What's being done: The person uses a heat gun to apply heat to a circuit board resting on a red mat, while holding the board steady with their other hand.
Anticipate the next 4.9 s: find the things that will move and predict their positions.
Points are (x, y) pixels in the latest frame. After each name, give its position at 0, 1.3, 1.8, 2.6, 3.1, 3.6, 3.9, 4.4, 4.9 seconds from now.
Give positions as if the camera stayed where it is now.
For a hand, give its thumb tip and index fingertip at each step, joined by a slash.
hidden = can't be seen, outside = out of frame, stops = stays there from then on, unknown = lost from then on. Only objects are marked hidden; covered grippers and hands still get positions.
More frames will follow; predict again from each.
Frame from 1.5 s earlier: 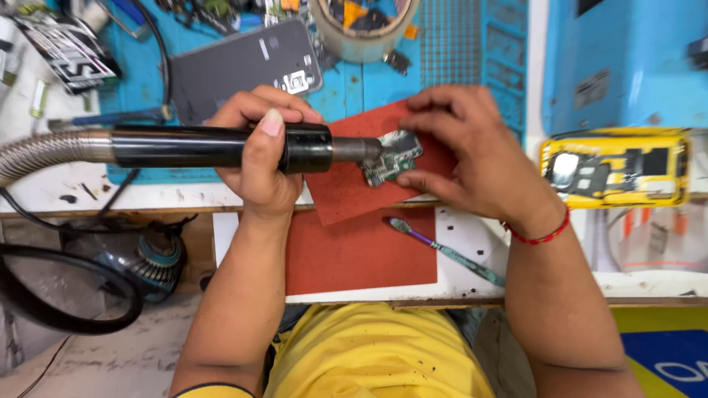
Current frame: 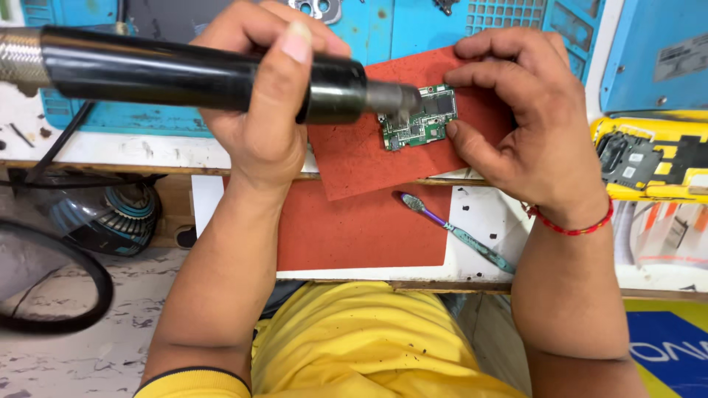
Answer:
black heat gun with metal hose: (221, 80) (241, 83) (251, 90) (245, 90) (252, 91) (261, 94) (276, 101) (264, 100) (293, 80)
left hand: (300, 44)/(307, 64) (307, 44)/(310, 62) (331, 31)/(327, 50) (323, 52)/(324, 61) (325, 50)/(324, 63) (324, 57)/(323, 60) (336, 51)/(328, 59) (326, 55)/(318, 68) (302, 51)/(300, 58)
right hand: (457, 125)/(458, 82) (453, 120)/(453, 79) (452, 123)/(455, 82) (452, 119)/(456, 74) (459, 117)/(462, 79) (453, 118)/(460, 79) (455, 112)/(459, 67) (463, 121)/(466, 81) (416, 300)/(404, 285)

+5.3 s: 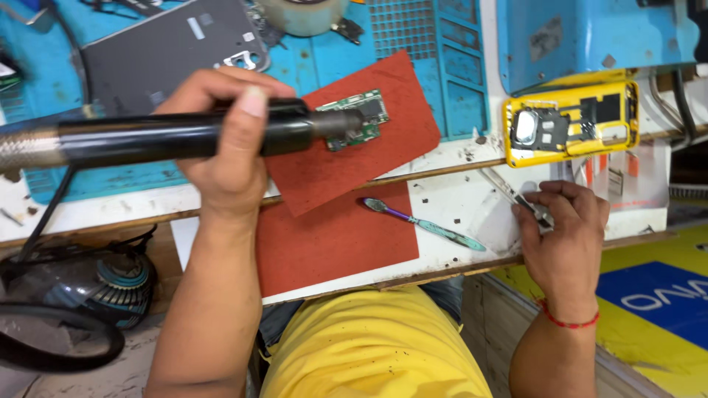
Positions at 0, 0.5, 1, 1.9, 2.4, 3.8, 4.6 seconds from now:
silver tweezers: (515, 198) hidden hidden (627, 201) stops
right hand: (519, 205)/(530, 194) (666, 229)/(666, 221) (596, 196)/(614, 180) (360, 186)/(369, 76) (365, 156)/(368, 81) (367, 148)/(372, 80) (387, 123)/(382, 90)

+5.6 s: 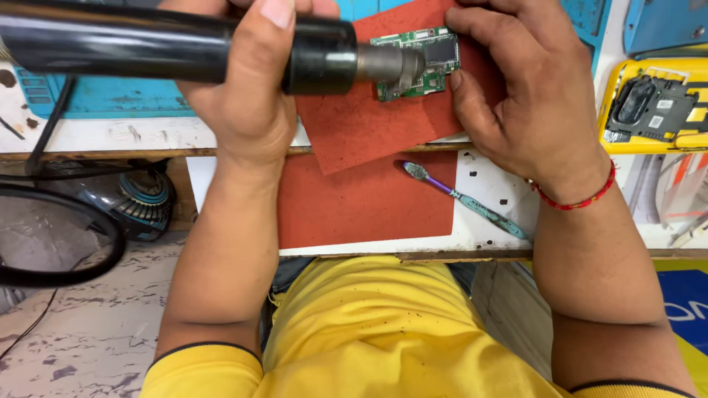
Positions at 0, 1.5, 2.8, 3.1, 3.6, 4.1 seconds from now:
black heat gun with metal hose: (208, 49) (214, 55) (232, 67) (235, 62) (222, 59) (216, 66)
left hand: (266, 6)/(259, 10) outside/(300, 12) (302, 6)/(303, 17) (314, 2)/(312, 16) outside (304, 0)/(305, 14)
right hand: (471, 75)/(465, 22) (460, 80)/(457, 21) (462, 82)/(459, 23) (471, 78)/(471, 26) (469, 82)/(466, 26) (464, 82)/(466, 36)

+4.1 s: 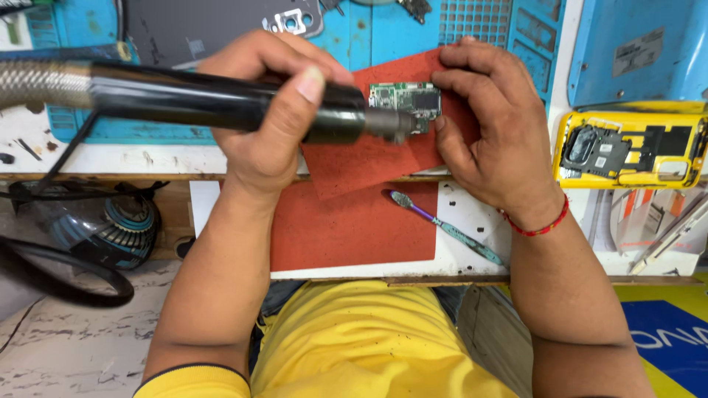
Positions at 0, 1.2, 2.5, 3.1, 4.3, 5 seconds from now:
black heat gun with metal hose: (246, 105) (263, 103) (257, 102) (242, 87) (249, 87) (252, 105)
small green circuit board: (405, 108) (405, 108) (405, 108) (405, 108) (408, 116) (439, 82)
left hand: (321, 60)/(319, 67) (320, 63)/(317, 80) (316, 65)/(314, 83) (300, 43)/(301, 66) (298, 45)/(293, 57) (297, 56)/(300, 69)
right hand: (442, 120)/(443, 83) (452, 116)/(456, 70) (451, 116)/(448, 71) (450, 115)/(445, 70) (448, 127)/(450, 85) (425, 138)/(477, 120)

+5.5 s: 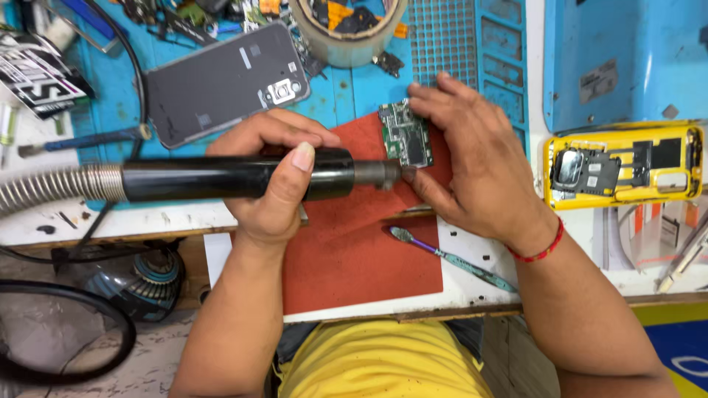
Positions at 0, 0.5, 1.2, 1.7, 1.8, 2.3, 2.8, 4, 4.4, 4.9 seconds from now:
black heat gun with metal hose: (257, 177) (255, 180) (254, 177) (252, 172) (260, 183) (253, 174) (238, 168) (260, 181) (249, 173) (252, 174)
small green circuit board: (405, 136) (402, 141) (402, 141) (402, 141) (402, 141) (396, 149) (395, 159) (384, 161) stops
left hand: (299, 142)/(302, 148) (301, 145)/(300, 145) (298, 144)/(299, 145) (301, 140)/(302, 144) (302, 150)/(301, 150) (296, 139)/(295, 143) (276, 136)/(286, 146) (307, 153)/(307, 159) (294, 129)/(297, 138) (298, 140)/(298, 147)
right hand: (412, 173)/(415, 101) (424, 168)/(424, 98) (425, 171)/(412, 103) (426, 175)/(411, 108) (428, 178)/(412, 109) (416, 186)/(405, 110) (419, 181)/(415, 120) (421, 168)/(415, 120) (433, 167)/(427, 123) (428, 167)/(419, 126)

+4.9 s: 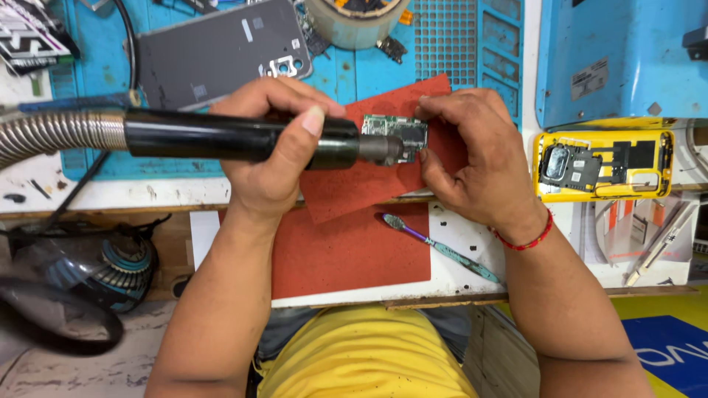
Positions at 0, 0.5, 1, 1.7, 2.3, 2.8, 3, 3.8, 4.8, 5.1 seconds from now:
black heat gun with metal hose: (259, 140) (253, 146) (255, 143) (258, 142) (255, 132) (245, 133) (237, 126) (243, 139) (238, 133) (237, 138)
left hand: (309, 108)/(307, 118) (304, 105)/(300, 112) (304, 110)/(303, 118) (307, 105)/(304, 112) (281, 115)/(281, 122) (298, 99)/(288, 113) (282, 92)/(283, 105) (306, 108)/(300, 114) (300, 96)/(297, 110) (302, 97)/(297, 110)

